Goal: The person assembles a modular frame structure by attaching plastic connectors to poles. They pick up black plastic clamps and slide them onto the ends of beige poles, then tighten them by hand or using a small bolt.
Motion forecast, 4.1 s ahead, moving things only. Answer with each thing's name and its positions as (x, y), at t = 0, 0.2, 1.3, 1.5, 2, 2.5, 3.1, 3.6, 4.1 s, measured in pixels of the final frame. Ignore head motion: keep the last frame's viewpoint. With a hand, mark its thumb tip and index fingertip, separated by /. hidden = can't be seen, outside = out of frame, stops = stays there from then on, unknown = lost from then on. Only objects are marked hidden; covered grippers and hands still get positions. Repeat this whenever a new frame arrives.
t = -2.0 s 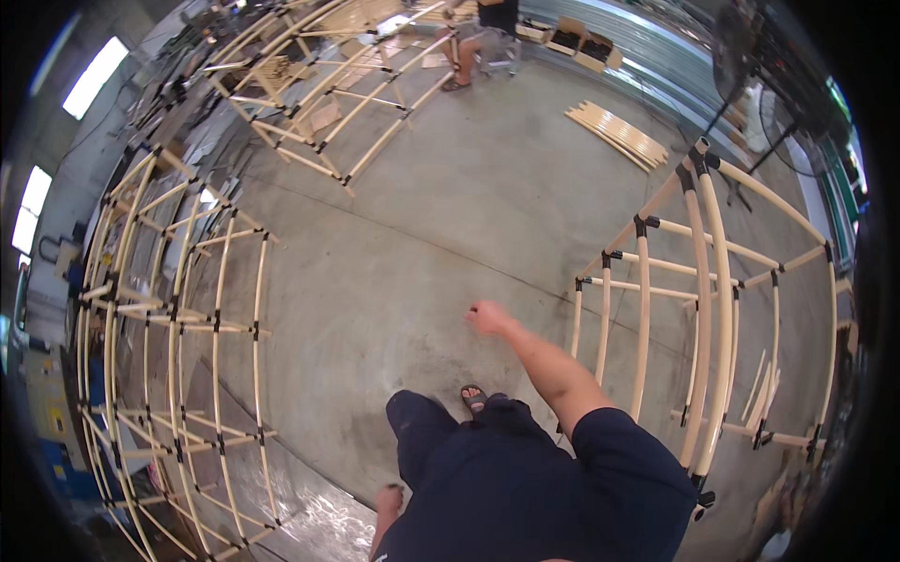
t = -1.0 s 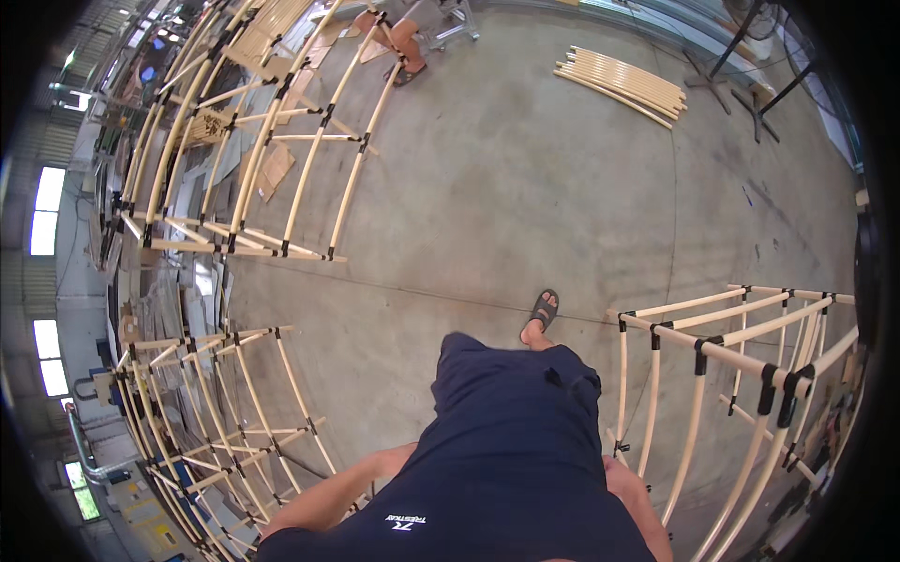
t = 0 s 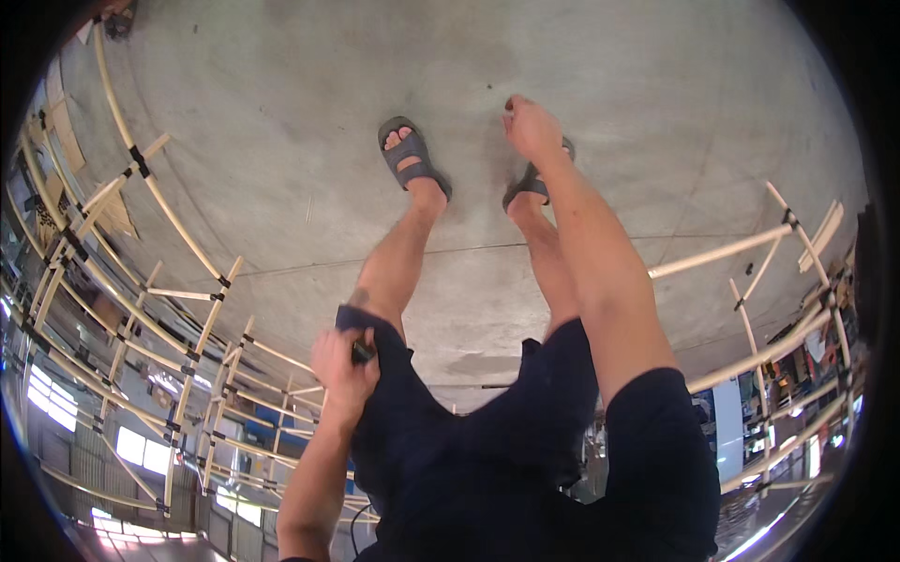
black plastic pipe clamp: (363, 351) (356, 364) (440, 487) (486, 487) (544, 500) (600, 490) (644, 479) (681, 467) (708, 455)
left hand: (368, 336)/(360, 339) (364, 341)/(355, 345) (479, 479)/(475, 470) (518, 479)/(513, 471) (555, 497)/(550, 494) (582, 484)/(579, 481) (650, 478)/(650, 475) (689, 465)/(689, 462) (719, 450)/(716, 449)
right hand: (505, 123)/(510, 115) (491, 95)/(493, 90) (476, 492)/(484, 479) (489, 446)/(492, 437) (511, 463)/(515, 455) (574, 477)/(576, 474) (649, 478)/(650, 475) (689, 464)/(690, 462) (719, 451)/(721, 448)

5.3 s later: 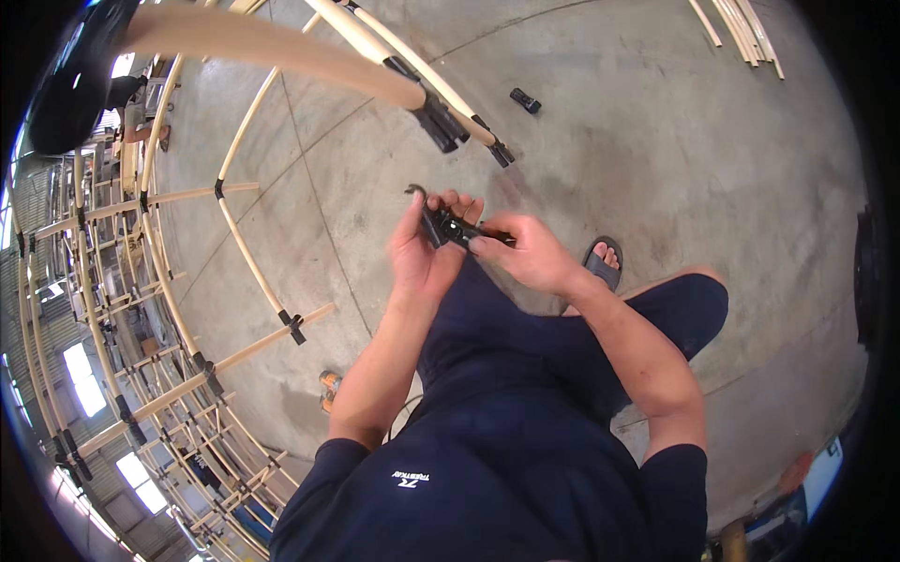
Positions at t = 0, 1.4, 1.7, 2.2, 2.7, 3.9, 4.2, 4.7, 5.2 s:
black plastic pipe clamp: (446, 225) (358, 135) (358, 139) (365, 130) (384, 121) (378, 133) (369, 134) stops
left hand: (415, 192)/(433, 204) (360, 155)/(351, 111) (365, 154)/(353, 111) (359, 131)/(335, 106) (381, 112)/(375, 100) (348, 111)/(372, 82) (341, 122)/(357, 90) (347, 131)/(364, 101) (359, 139)/(363, 103)
right hand: (479, 235)/(484, 239) (358, 209)/(365, 232) (461, 174)/(440, 179) (427, 145)/(412, 120) (388, 215)/(379, 227) (375, 176)/(420, 85) (377, 173)/(403, 102) (372, 160)/(394, 117) (381, 155)/(390, 123)

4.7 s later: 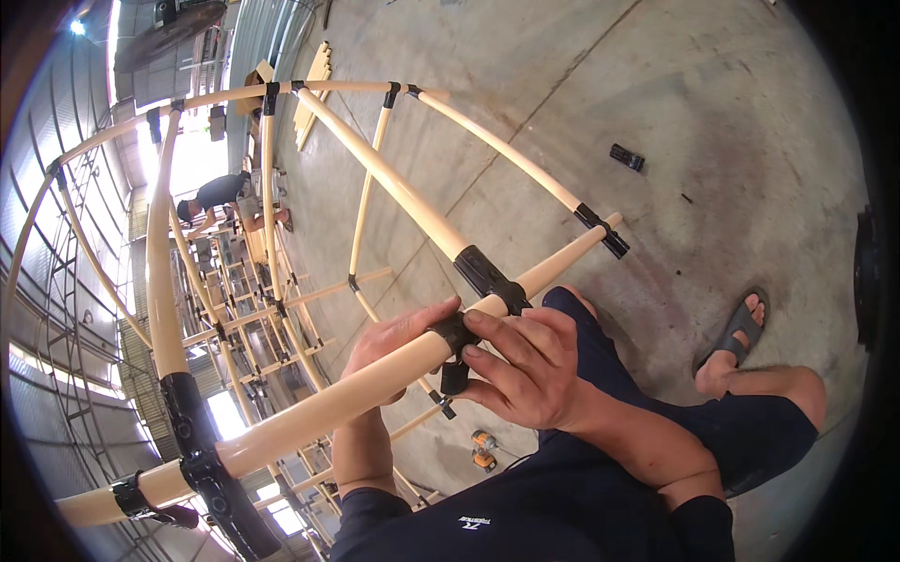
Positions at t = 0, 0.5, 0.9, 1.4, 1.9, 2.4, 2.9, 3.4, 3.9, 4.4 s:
black plastic pipe clamp: (454, 351) (452, 353) (448, 345) (436, 345) (431, 349) (447, 339) (425, 348) (440, 341) (444, 340) (444, 328)
left hand: (435, 352)/(446, 296) (446, 364)/(443, 304) (465, 367)/(437, 302) (464, 356)/(432, 295) (462, 370)/(443, 296) (473, 363)/(460, 296) (451, 365)/(427, 299) (451, 360)/(435, 287) (460, 360)/(451, 293) (454, 348)/(436, 319)
right hand: (462, 380)/(470, 349) (469, 374)/(468, 356) (502, 349)/(510, 296) (494, 346)/(485, 303) (448, 378)/(456, 335) (466, 393)/(479, 327) (467, 385)/(491, 286) (471, 370)/(488, 280) (474, 369)/(484, 295) (521, 323)/(527, 267)

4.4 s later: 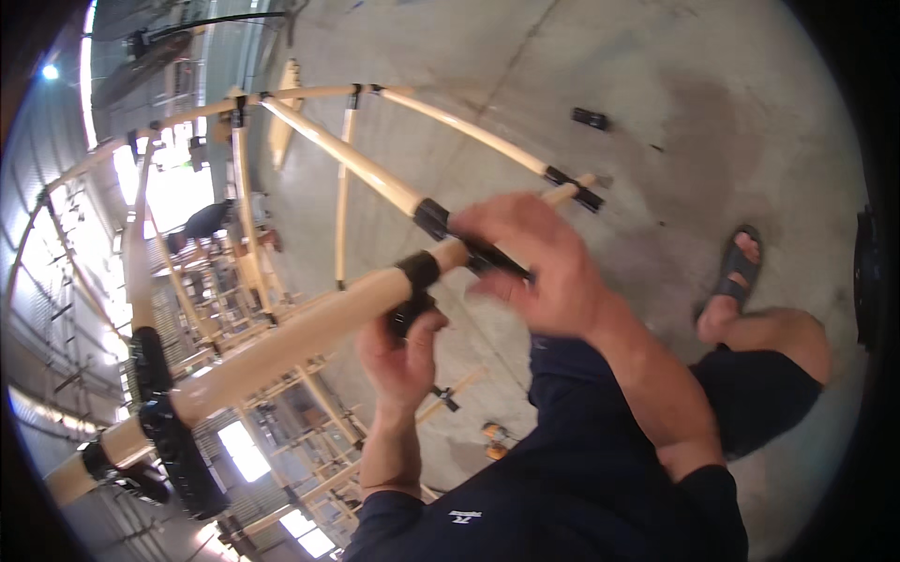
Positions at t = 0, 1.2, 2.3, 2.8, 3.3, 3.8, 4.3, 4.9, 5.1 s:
black plastic pipe clamp: (415, 291) (431, 275) (438, 278) (452, 263) (417, 284) (425, 279) (432, 273) (448, 268) (450, 267)
small black bolt: (657, 148) (657, 148) hidden hidden hidden (601, 125) (404, 361) hidden hidden
left hand: (428, 311)/(406, 283) (446, 288)/(422, 248) (467, 293)/(401, 240) (464, 280)/(423, 235) (423, 303)/(401, 266) (440, 298)/(418, 264) (448, 289)/(417, 250) (465, 296)/(427, 250) (465, 300)/(425, 252)
right hand: (488, 269)/(482, 208) (470, 144)/(464, 135) (416, 263)/(431, 256) (387, 211)/(419, 205) (645, 144)/(644, 138) (623, 134)/(622, 124) (471, 295)/(470, 290) (473, 279)/(477, 267) (476, 276)/(481, 266)

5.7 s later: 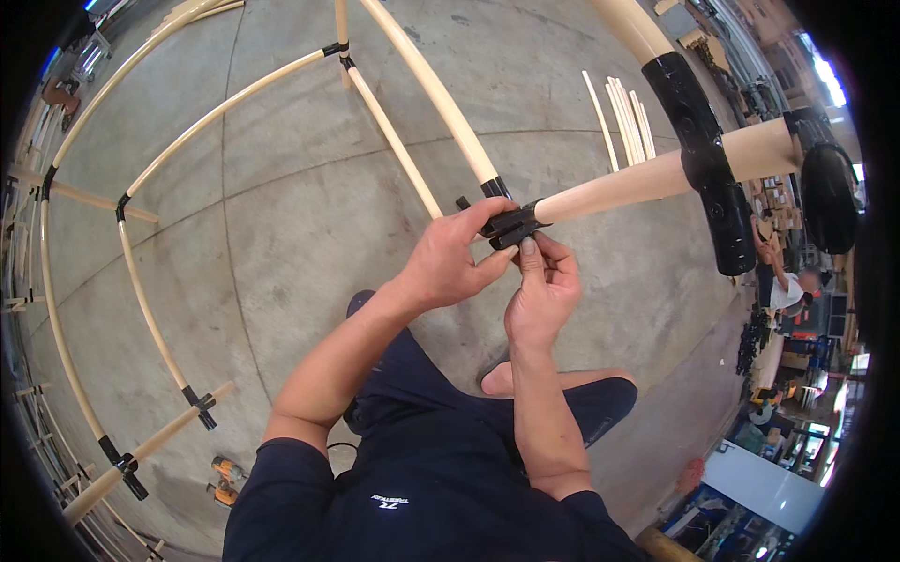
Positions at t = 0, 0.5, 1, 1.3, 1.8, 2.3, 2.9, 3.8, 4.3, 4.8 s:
black plastic pipe clamp: (512, 226) (518, 225) (511, 225) (516, 224) (518, 223) (496, 209) (481, 189) (271, 250) stops
black plastic pipe clamp: (463, 204) (463, 204) (463, 204) (463, 204) hidden hidden hidden (462, 212) (475, 301) (464, 288)
left hand: (503, 251)/(511, 204) (510, 252)/(513, 205) (517, 249)/(517, 210) (516, 249)/(519, 209) (506, 249)/(515, 206) (499, 242)/(506, 199) (488, 236)/(492, 192) (450, 319)/(443, 305) (469, 307)/(468, 305) (463, 297)/(458, 287)
right hand: (530, 243)/(531, 238) (538, 240)/(539, 235) (555, 230)/(532, 236) (558, 231)/(530, 237) (547, 231)/(524, 243) (535, 229)/(515, 246) (579, 232)/(564, 248) (460, 228)/(463, 215) (475, 298)/(473, 299) (466, 287)/(462, 293)

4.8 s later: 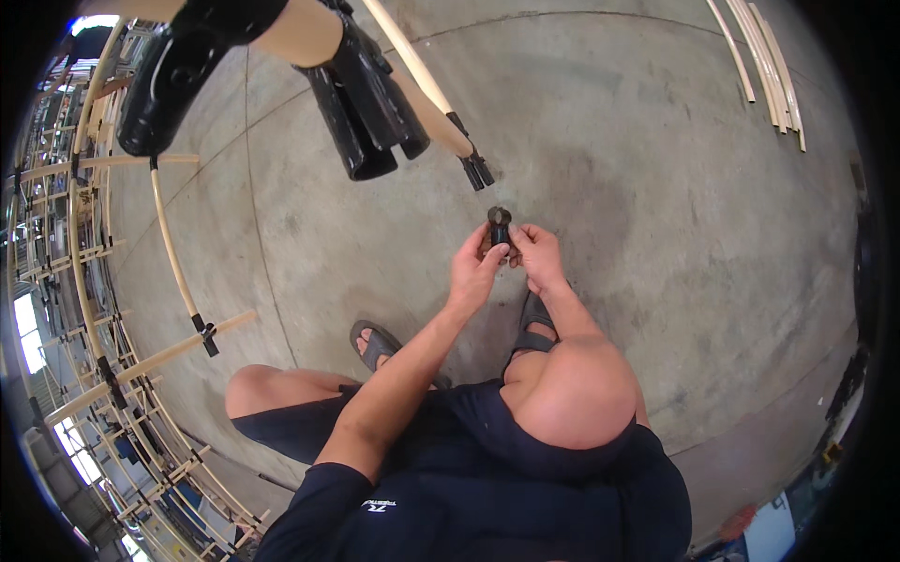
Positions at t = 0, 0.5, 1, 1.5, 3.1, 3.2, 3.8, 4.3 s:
black plastic pipe clamp: (499, 229) (504, 226) (507, 235) (516, 248) (521, 254) (520, 255) (520, 239) (524, 238)
left hand: (500, 242)/(498, 227) (500, 237)/(495, 224) (496, 233)/(501, 231) (505, 243)/(510, 244) (517, 262)/(519, 249) (519, 263)/(521, 250) (522, 250)/(521, 240) (524, 247)/(523, 234)
right hand: (511, 227)/(507, 236) (514, 228)/(510, 228) (518, 234)/(515, 238) (526, 245)/(521, 250) (530, 260)/(527, 263) (531, 260)/(529, 263) (535, 250)/(534, 255) (535, 245)/(536, 244)

